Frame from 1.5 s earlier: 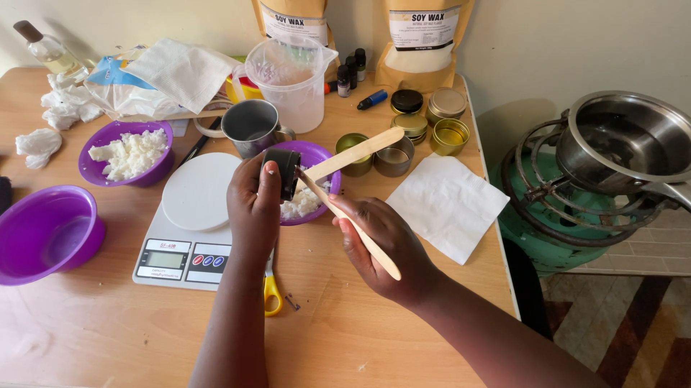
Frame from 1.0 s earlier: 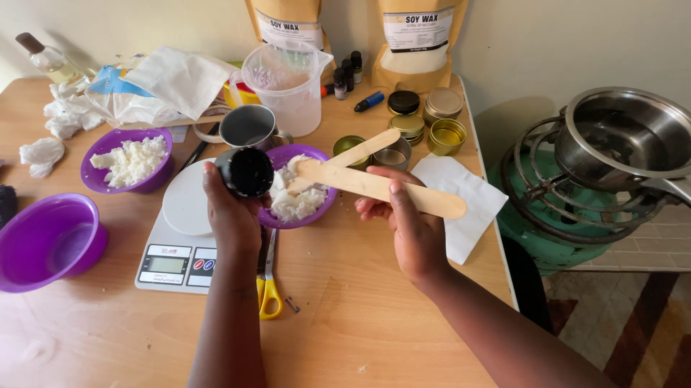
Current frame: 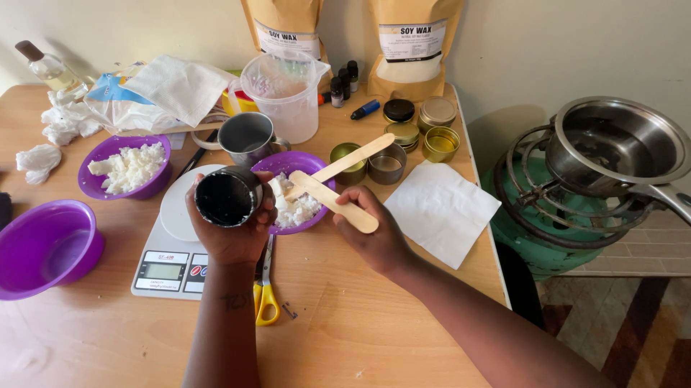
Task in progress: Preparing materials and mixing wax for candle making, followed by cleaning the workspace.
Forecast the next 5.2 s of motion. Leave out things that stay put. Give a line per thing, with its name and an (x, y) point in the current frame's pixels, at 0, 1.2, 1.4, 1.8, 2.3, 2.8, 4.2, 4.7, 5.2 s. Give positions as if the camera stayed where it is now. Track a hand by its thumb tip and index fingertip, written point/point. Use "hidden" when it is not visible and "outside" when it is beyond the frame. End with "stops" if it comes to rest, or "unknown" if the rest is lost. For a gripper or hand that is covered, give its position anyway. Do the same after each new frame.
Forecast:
small black tin: (228, 197) (225, 186) (224, 192) (224, 174) (238, 173) (327, 239) (621, 139) (609, 145) (597, 139)
wooden craft stick: (334, 202) (292, 211) (293, 229) stops
left hand: (192, 177)/(269, 171) (182, 201)/(207, 174) (177, 208)/(205, 175) (200, 207)/(207, 166) (251, 209)/(208, 160) (297, 266)/(324, 202) unknown
right hand: (337, 220)/(339, 204) (308, 260)/(303, 210) (301, 276)/(288, 226) (306, 272)/(293, 220) (307, 264)/(300, 214) (329, 277)/(367, 196) (610, 160)/(606, 122) (600, 169)/(592, 128) (642, 144)/(638, 106)

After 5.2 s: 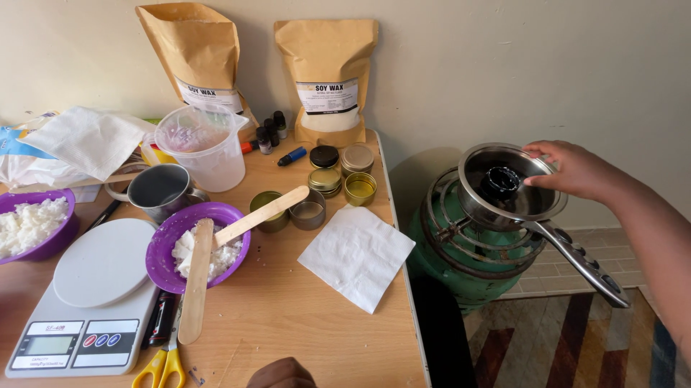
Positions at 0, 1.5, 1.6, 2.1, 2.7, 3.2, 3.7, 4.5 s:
left hand: (307, 382)/outside (372, 328)/(357, 348) (372, 328)/(356, 348) (370, 326)/(358, 347) (373, 328)/(362, 347) (373, 327)/(359, 349) (376, 329)/(361, 348) (381, 320)/(370, 327)
right hand: (528, 183)/(523, 150) (544, 174)/(535, 178) (541, 178)/(523, 185) (531, 184)/(529, 191) (536, 171)/(529, 181) (530, 183)/(523, 200) (550, 167)/(550, 182) (544, 184)/(536, 166)

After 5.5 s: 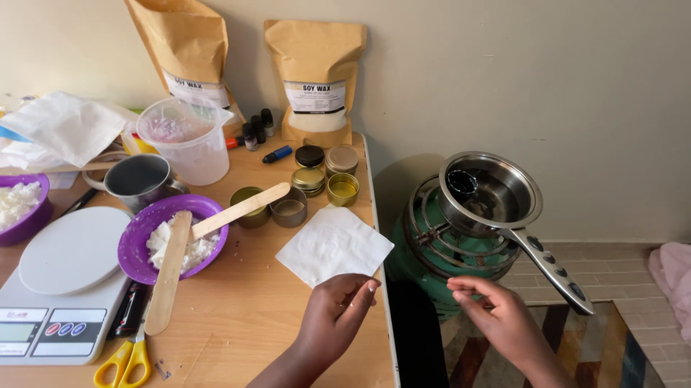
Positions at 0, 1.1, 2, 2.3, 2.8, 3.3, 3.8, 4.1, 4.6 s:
small black tin: (461, 183) (463, 185) (480, 218) stops
left hand: (374, 282)/(374, 303) (365, 299)/(344, 321) (374, 305)/(347, 327) (377, 309)/(348, 328) (335, 271)/(329, 245) (321, 285)/(313, 266) (243, 377)/(244, 359) outside outside
right hand: (458, 296)/(448, 281) (498, 193)/(467, 197) (517, 267)/(515, 256) (566, 261)/(548, 271) (570, 256)/(542, 257) (476, 296)/(466, 277) (358, 356)/(344, 340) (343, 361)/(329, 344) (311, 350)/(299, 340)

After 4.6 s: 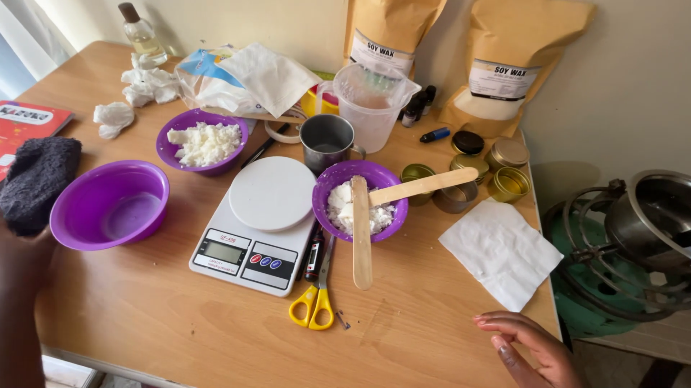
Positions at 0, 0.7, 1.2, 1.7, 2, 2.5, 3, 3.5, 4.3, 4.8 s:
white paper napkin: (501, 251) (501, 251) (501, 251) (501, 251) (501, 251) (501, 251) (501, 251) (515, 262) (449, 261) (464, 265)
dark grey towel: (38, 181) (50, 144) (64, 100) (550, 342) (527, 366) (524, 354) outside (503, 386) stops
right hand: (497, 341)/(480, 327) (483, 351)/(466, 340) (471, 354)/(450, 342) (579, 347)/(557, 308) (566, 382)/(544, 334) outside/(555, 339) outside/(502, 378) (513, 299)/(496, 271) (482, 300)/(447, 275) (497, 314)/(470, 287)

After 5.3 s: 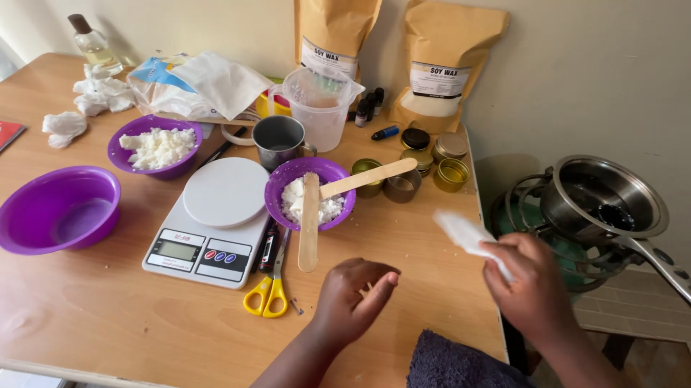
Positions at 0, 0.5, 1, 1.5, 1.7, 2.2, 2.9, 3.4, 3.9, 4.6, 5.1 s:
white paper napkin: (471, 237) (423, 239) (434, 237) (388, 210) (356, 216) (328, 239) (426, 255) (396, 243) (360, 273) (452, 276) (466, 272)
left hand: (397, 279)/(399, 280) (361, 323)/(364, 327) (345, 309)/(346, 325) (336, 302)/(334, 327) (333, 299)/(332, 324) (308, 296)/(325, 310) (304, 299)/(325, 314) (293, 298)/(321, 316) (277, 308)/(313, 324) (215, 385)/(240, 387) (242, 337)/(275, 349)
right hand: (492, 261)/(485, 245) (440, 239)/(431, 233) (459, 259)/(450, 234) (417, 230)/(397, 209) (386, 227)/(359, 213) (361, 242)/(331, 233) (439, 248)/(423, 231) (391, 235)/(381, 229) (353, 260)/(338, 252) (457, 259)/(446, 239) (461, 259)/(444, 243)

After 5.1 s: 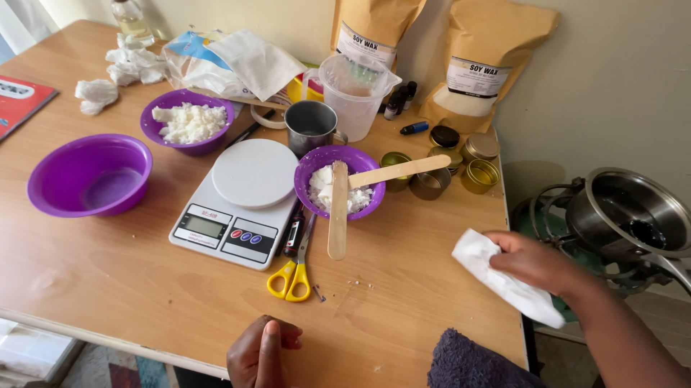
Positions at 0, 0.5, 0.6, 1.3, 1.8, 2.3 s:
white paper napkin: (501, 278) (473, 312) (441, 298) (350, 289) (316, 316) (354, 280)
left hand: (271, 322)/(301, 338) (286, 321)/(310, 336) (288, 319)/(311, 336) (286, 324)/(310, 340) (363, 349)/(352, 316) (359, 313)/(371, 292)
right hand: (488, 263)/(470, 246) (470, 300)/(452, 287) (439, 289)/(425, 274) (359, 283)/(340, 276) (343, 313)/(319, 307) (423, 305)/(401, 301)

